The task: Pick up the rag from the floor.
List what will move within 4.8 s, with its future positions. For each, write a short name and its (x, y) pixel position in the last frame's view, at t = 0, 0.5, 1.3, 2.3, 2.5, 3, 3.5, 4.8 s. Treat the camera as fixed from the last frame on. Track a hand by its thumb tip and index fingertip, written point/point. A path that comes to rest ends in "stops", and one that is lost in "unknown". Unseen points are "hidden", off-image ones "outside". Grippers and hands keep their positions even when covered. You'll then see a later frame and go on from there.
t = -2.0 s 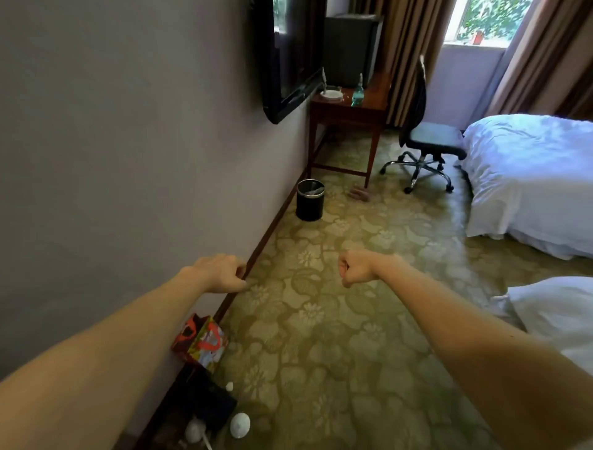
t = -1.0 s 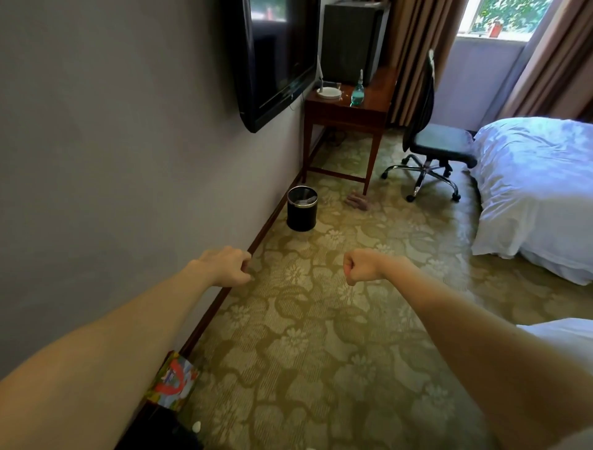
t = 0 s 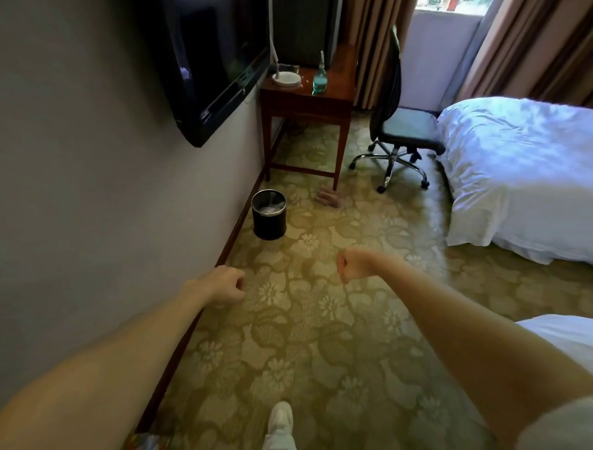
left hand: (242, 293)/(238, 293) (272, 247)/(270, 245) (321, 174)/(322, 176) (330, 115)/(331, 115) (331, 111)/(331, 111) (338, 111)/(340, 109) (347, 115)/(347, 113) (326, 199)/(328, 196)
right hand: (343, 276)/(340, 274) (354, 254)/(352, 249) (391, 175)/(387, 178) (381, 120)/(378, 120) (378, 117)/(376, 117) (380, 109)/(378, 109) (380, 116)/(377, 117) (331, 202)/(329, 194)

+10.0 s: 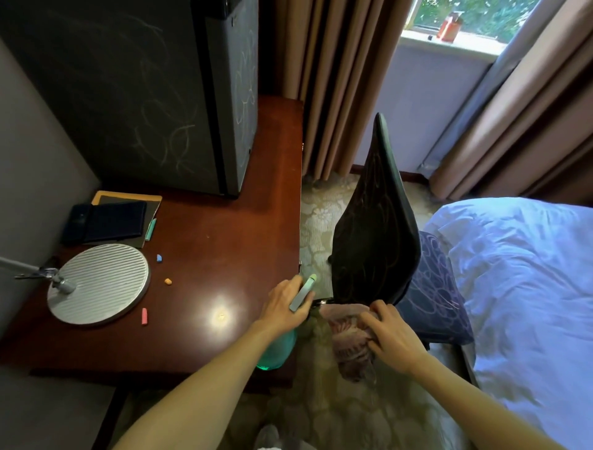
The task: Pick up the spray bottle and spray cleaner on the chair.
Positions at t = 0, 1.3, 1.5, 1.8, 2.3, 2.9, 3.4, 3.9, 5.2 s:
pink rag: (350, 339) (448, 376) (481, 388) (526, 402) (557, 405) (529, 355) (539, 339) (536, 306) (549, 290)
teal spray bottle: (281, 338) (398, 425) (442, 435) (489, 444) (482, 437) (447, 378) (448, 348) (477, 334) (574, 334)
left hand: (311, 291)/(302, 293) (404, 376)/(397, 372) (446, 383)/(434, 380) (498, 392)/(473, 385) (484, 385)/(474, 381) (453, 348)/(445, 343) (466, 329)/(455, 326) (484, 308)/(457, 307) (543, 294)/(530, 308)
right hand: (360, 338)/(356, 316) (462, 373)/(444, 345) (500, 386)/(480, 359) (549, 408)/(529, 377) (583, 428)/(570, 390) (550, 367)/(543, 344) (562, 352)/(549, 326) (553, 316)/(542, 293) (556, 285)/(546, 274)

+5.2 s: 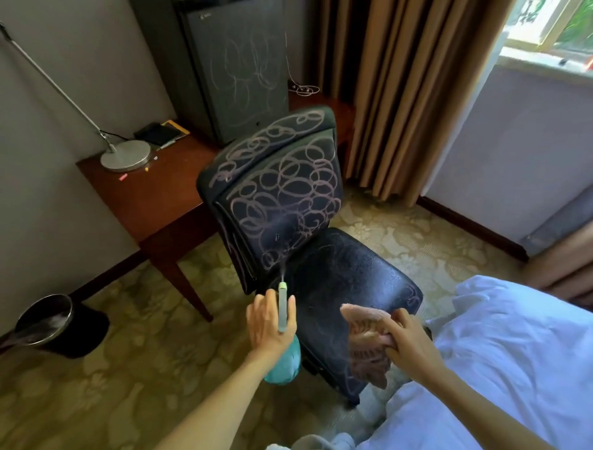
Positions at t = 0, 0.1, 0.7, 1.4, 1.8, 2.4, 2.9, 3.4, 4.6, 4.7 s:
pink rag: (367, 343) (367, 349) (364, 360) (383, 294) (388, 286) (417, 294) (385, 324) (370, 382) (293, 379) (282, 371)
teal spray bottle: (283, 348) (282, 350) (288, 358) (285, 311) (319, 294) (350, 312) (285, 411) outside (199, 439) (194, 427)
left hand: (291, 297)/(282, 307) (293, 293)/(284, 305) (315, 303)/(302, 312) (277, 261)/(271, 277) (319, 239)/(309, 252) (344, 265)/(335, 280) (282, 348)/(273, 366) (279, 423)/(268, 429) (209, 398)/(202, 399) (200, 387)/(193, 391)
right hand: (387, 350)/(376, 325) (386, 355)/(374, 328) (383, 368)/(370, 339) (401, 296)/(384, 273) (403, 288)/(388, 265) (438, 299)/(420, 278) (407, 331)/(387, 307) (396, 391)/(371, 358) (319, 390)/(298, 358) (307, 381)/(286, 350)

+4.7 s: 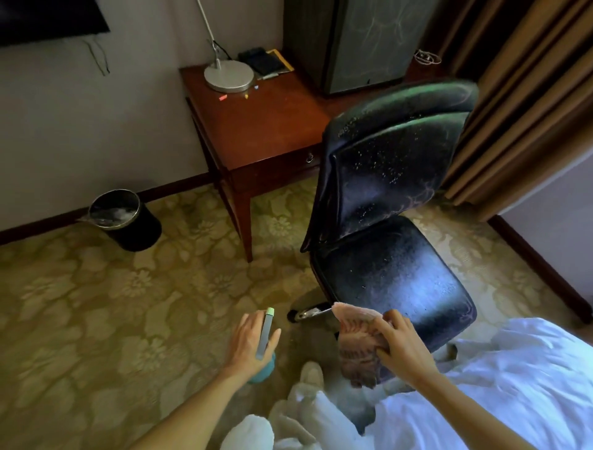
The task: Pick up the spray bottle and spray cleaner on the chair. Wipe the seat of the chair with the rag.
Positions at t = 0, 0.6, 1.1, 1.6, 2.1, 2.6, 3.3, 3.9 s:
pink rag: (358, 342) (300, 243) (273, 186) (262, 137) (264, 132) (260, 136) (278, 191) (367, 280)
teal spray bottle: (262, 358) (249, 257) (239, 169) (233, 116) (241, 109) (237, 108) stops
left hand: (278, 327)/(268, 327) (257, 225)/(249, 229) (244, 137)/(234, 146) (242, 85)/(233, 92) (250, 85)/(243, 85) (239, 105)/(231, 95) (270, 212)/(277, 188) (345, 291)/(355, 278)
right hand: (379, 361)/(369, 326) (315, 246)/(306, 228) (285, 186)/(277, 173) (269, 141)/(269, 125) (267, 147)/(271, 125) (266, 145)/(270, 130) (281, 201)/(285, 185) (373, 297)/(378, 278)

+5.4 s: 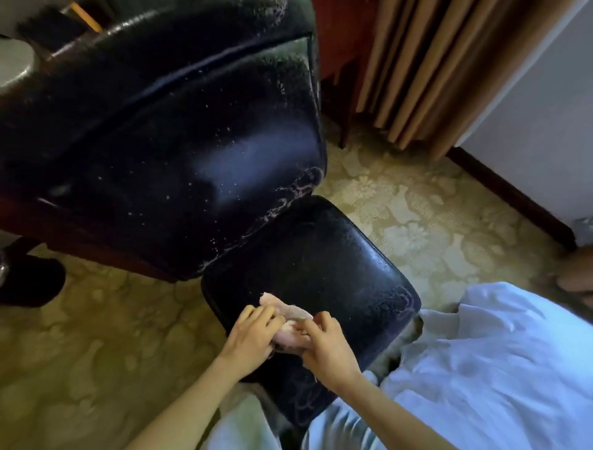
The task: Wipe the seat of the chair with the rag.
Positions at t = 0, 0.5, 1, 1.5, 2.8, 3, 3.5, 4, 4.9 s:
pink rag: (289, 327) (278, 334) (284, 341) (311, 352) (284, 323) (282, 294) (284, 224) (307, 265) (369, 360)
black swivel office chair: (264, 237) (264, 237) (264, 237) (267, 294) (256, 299) (248, 291) (246, 266) (256, 287) (290, 329)
left hand: (267, 349)/(280, 328) (275, 375)/(277, 344) (283, 363)/(282, 343) (315, 366)/(310, 347) (282, 352)/(282, 327) (276, 307)/(278, 287) (280, 228)/(279, 215) (296, 280)/(302, 260) (359, 396)/(376, 370)
right hand: (311, 350)/(302, 327) (301, 347)/(286, 333) (306, 349)/(296, 339) (335, 352)/(322, 342) (307, 323)/(295, 314) (303, 293)/(291, 284) (305, 225)/(296, 212) (327, 269)/(317, 257) (403, 382)/(388, 363)

